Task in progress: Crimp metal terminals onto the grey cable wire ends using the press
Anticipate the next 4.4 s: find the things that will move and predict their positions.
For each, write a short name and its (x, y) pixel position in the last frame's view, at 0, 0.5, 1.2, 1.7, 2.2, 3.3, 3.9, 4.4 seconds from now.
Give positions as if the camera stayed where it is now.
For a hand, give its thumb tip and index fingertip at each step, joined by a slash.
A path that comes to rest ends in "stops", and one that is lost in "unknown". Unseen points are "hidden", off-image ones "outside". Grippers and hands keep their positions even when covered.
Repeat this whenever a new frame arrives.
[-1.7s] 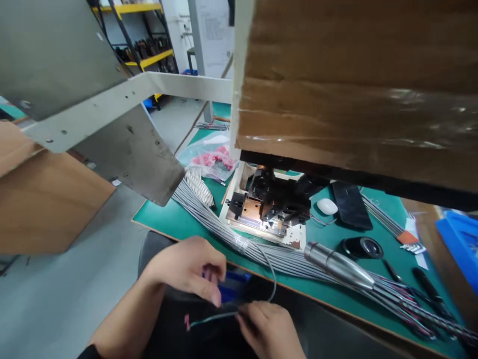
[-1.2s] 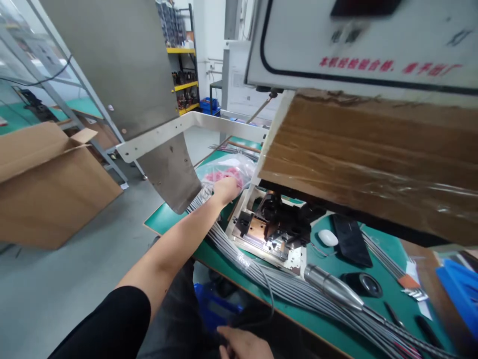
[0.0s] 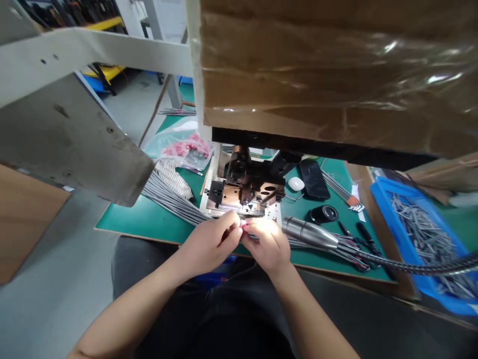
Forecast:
grey cable: hidden hidden hidden hidden hidden (312, 248) (301, 274) (260, 250)
pink terminal connector: (243, 226) (251, 214) (250, 208) (250, 208) (248, 206) hidden hidden hidden
left hand: (239, 228)/(232, 237) (233, 223)/(239, 220) (239, 227)/(247, 213) (240, 229)/(245, 223) (239, 230)/(244, 229) (299, 243)/(297, 247) (300, 297)/(307, 294) (262, 242)/(259, 248)
right hand: (243, 229)/(241, 229) (253, 217)/(254, 220) (252, 213)/(253, 215) (252, 209)/(259, 216) (250, 209)/(261, 217) (335, 259)/(317, 250) (317, 307)/(315, 309) (258, 261)/(261, 258)

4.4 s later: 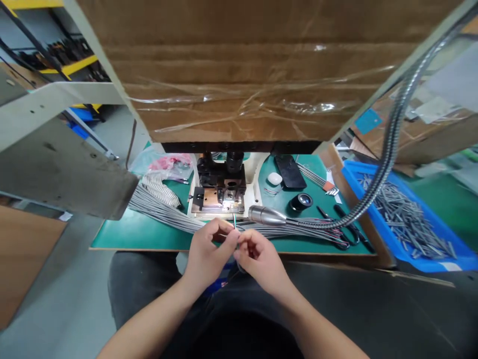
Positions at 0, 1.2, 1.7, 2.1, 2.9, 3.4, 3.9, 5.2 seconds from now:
left hand: (236, 231)/(235, 237) (227, 219)/(229, 226) (229, 217)/(229, 223) (230, 215)/(231, 222) stops
right hand: (235, 248)/(241, 247) (228, 209)/(230, 222) (226, 211)/(234, 224) (227, 209)/(237, 223) (231, 213)/(233, 220) (230, 214)/(236, 224) (233, 212)/(231, 215) (247, 231)/(236, 223)

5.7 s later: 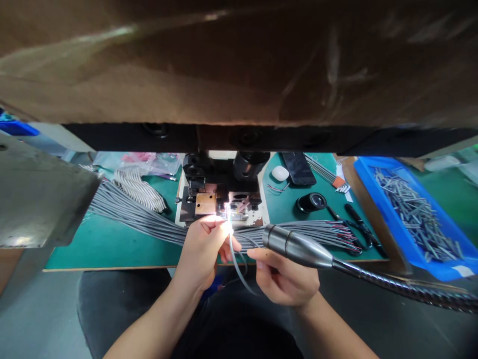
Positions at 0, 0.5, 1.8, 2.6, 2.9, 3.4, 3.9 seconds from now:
pink terminal connector: hidden hidden hidden (214, 243) (217, 241) (225, 218) (227, 215)
left hand: (231, 229)/(236, 244) (231, 226)/(234, 241) (173, 156)/(170, 156) (217, 250)/(213, 250) (216, 249)/(213, 247) (207, 239)/(208, 241) (208, 241)/(210, 244)

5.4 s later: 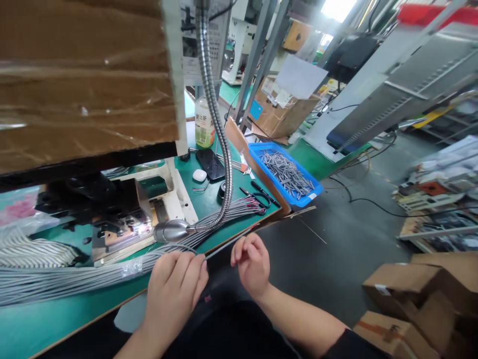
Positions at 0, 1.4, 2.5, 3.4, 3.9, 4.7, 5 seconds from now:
grey cable: (191, 250) (164, 281) (170, 283) (164, 285) (163, 282) (172, 281) (172, 280)
left hand: (202, 262)/(204, 258) (146, 250)/(144, 260) (146, 243)/(146, 257) (145, 238)/(149, 247) stops
right hand: (247, 236)/(244, 249) (143, 274)/(137, 294) (142, 239)/(151, 247) (129, 233)/(154, 249) (127, 232)/(151, 249) (151, 238)/(149, 240) (149, 239)/(149, 239)

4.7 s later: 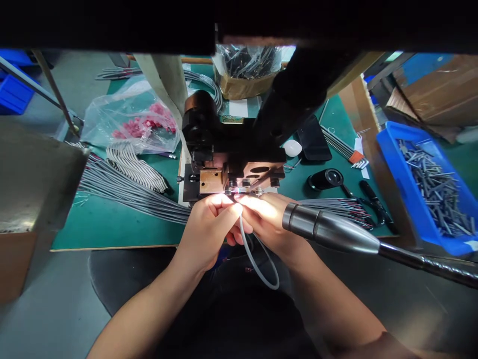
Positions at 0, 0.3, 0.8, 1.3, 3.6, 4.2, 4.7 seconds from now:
grey cable: (254, 264) (255, 264) (254, 266) (254, 267) (270, 259) (273, 269) (273, 269)
pink terminal connector: hidden hidden hidden hidden hidden (165, 125) (220, 229)
right hand: (241, 208)/(237, 209) (239, 209)/(237, 208) (241, 214)/(233, 202) (260, 231)/(248, 215) (218, 304)/(199, 303) (219, 304)/(200, 304) (226, 236)/(223, 220)

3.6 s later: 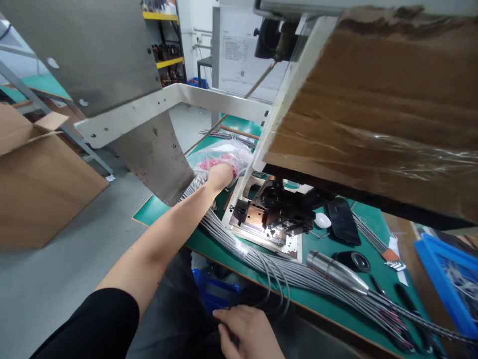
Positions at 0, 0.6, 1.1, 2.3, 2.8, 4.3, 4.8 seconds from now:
grey cable: hidden hidden hidden hidden hidden (307, 299) (325, 322)
pink terminal connector: hidden (234, 171) (259, 250) (271, 232) (270, 233) hidden hidden
right hand: (225, 328)/(210, 315) (230, 322)/(216, 312) (263, 256)/(263, 244) (272, 236)/(275, 242) (270, 235)/(282, 246) (304, 309)/(303, 300) (391, 334)/(358, 314)

